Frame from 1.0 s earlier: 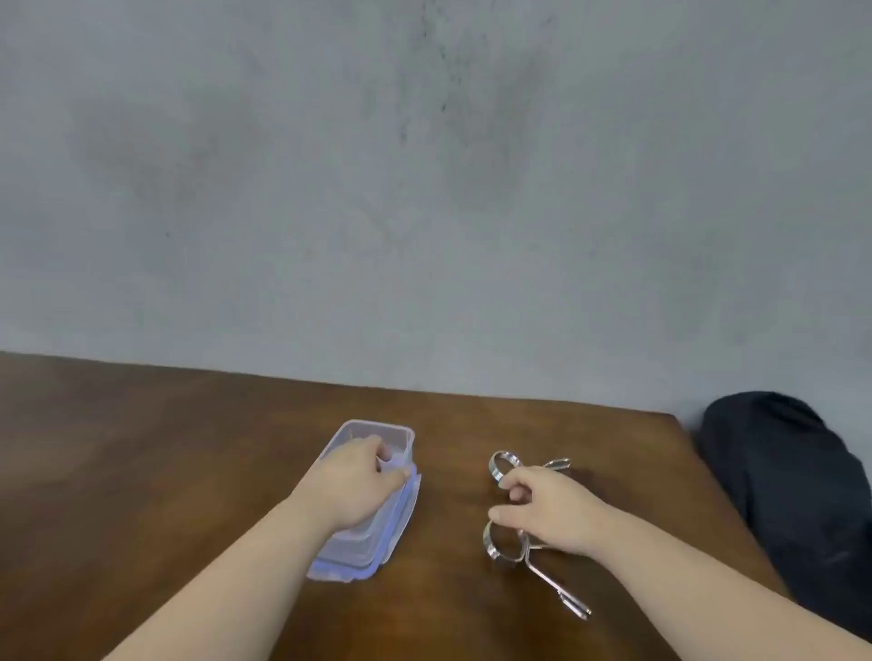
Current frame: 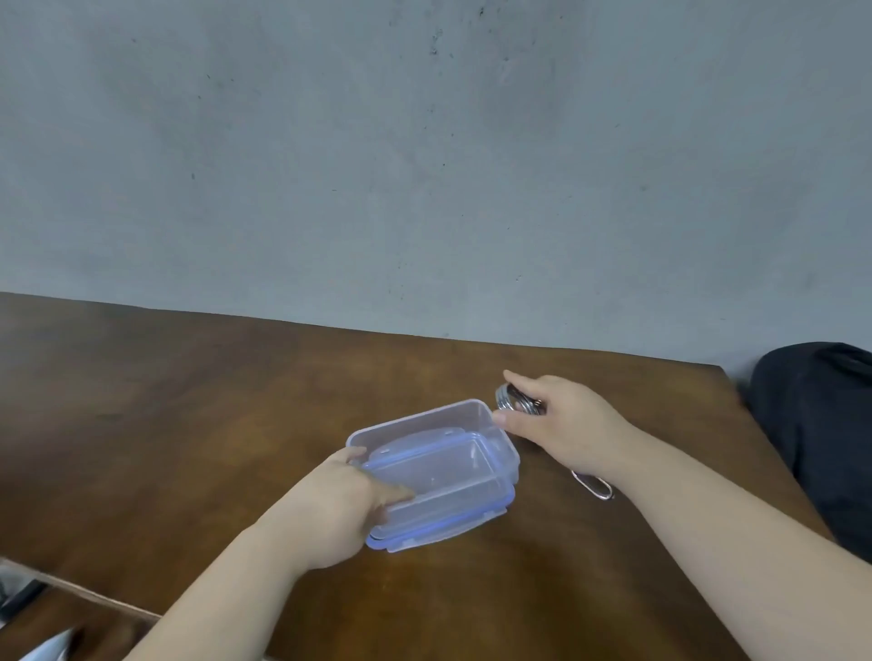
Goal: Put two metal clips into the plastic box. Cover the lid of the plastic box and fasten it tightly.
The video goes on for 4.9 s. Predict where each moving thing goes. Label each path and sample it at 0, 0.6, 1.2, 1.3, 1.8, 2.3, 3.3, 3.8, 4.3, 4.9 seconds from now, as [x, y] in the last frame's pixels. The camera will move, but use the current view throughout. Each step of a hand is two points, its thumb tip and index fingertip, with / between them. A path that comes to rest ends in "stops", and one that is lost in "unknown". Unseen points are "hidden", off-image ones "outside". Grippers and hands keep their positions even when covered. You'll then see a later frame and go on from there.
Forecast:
clear plastic box: [433, 467] [488, 497] [494, 486] [498, 482] [506, 476] [518, 468] [525, 449] [567, 424] [563, 469] [570, 460]
clear lid with blue rim: [439, 496] [486, 532] [499, 514] [504, 510] [511, 503] [522, 497] [516, 505] [557, 528] [550, 476] [568, 437]
metal spring clip: [542, 423] [459, 491] [549, 438] stops
metal spring clip: [555, 421] [555, 421] [555, 421] [554, 420] [571, 387] [508, 430] [578, 439] stops
left hand: [362, 494]/[420, 481] [414, 522]/[433, 516] [455, 542]/[457, 454] [464, 537]/[460, 449] [471, 525]/[459, 439] [481, 513]/[475, 438] [479, 525]/[466, 443] [482, 496]/[481, 508] [480, 391]/[474, 418] [498, 392]/[495, 405]
right hand: [494, 410]/[502, 364] [436, 509]/[456, 486] [525, 396]/[523, 375] [533, 419]/[537, 378] [547, 393]/[552, 382] [488, 444]/[500, 430] [530, 488]/[561, 500] [571, 459]/[612, 472] [616, 453]/[643, 470] [640, 393]/[637, 423]

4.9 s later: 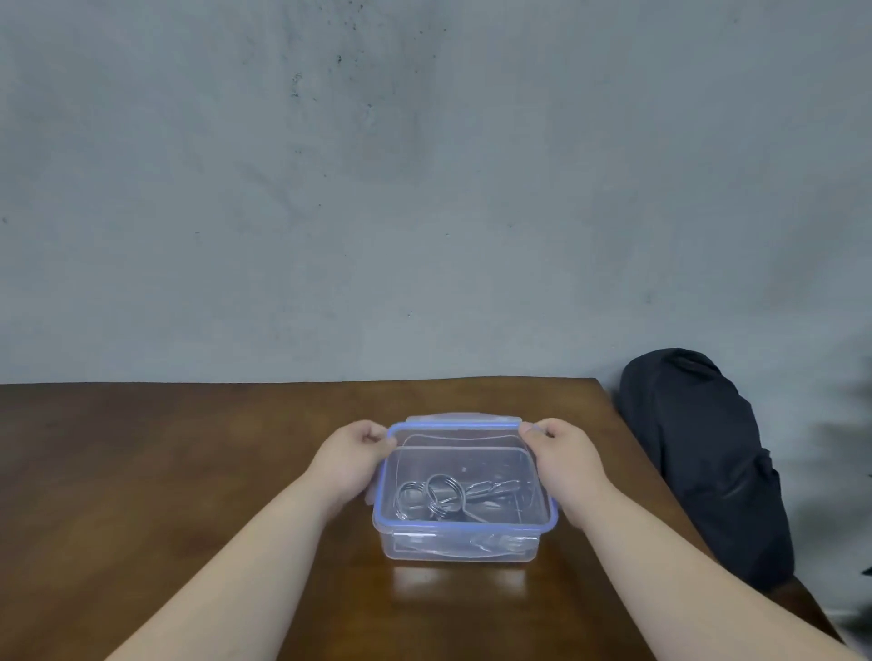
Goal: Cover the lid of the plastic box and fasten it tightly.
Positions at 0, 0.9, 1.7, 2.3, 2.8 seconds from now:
clear lid with blue rim: [463, 477] [456, 493] [458, 498] stops
left hand: [390, 440]/[388, 454] [375, 463]/[384, 467] [384, 476]/[399, 443] [443, 535]/[439, 444] [429, 559]/[451, 448]
right hand: [524, 422]/[525, 451] [514, 444]/[514, 462] [517, 448]/[506, 445] [473, 512]/[471, 441] [493, 558]/[458, 452]

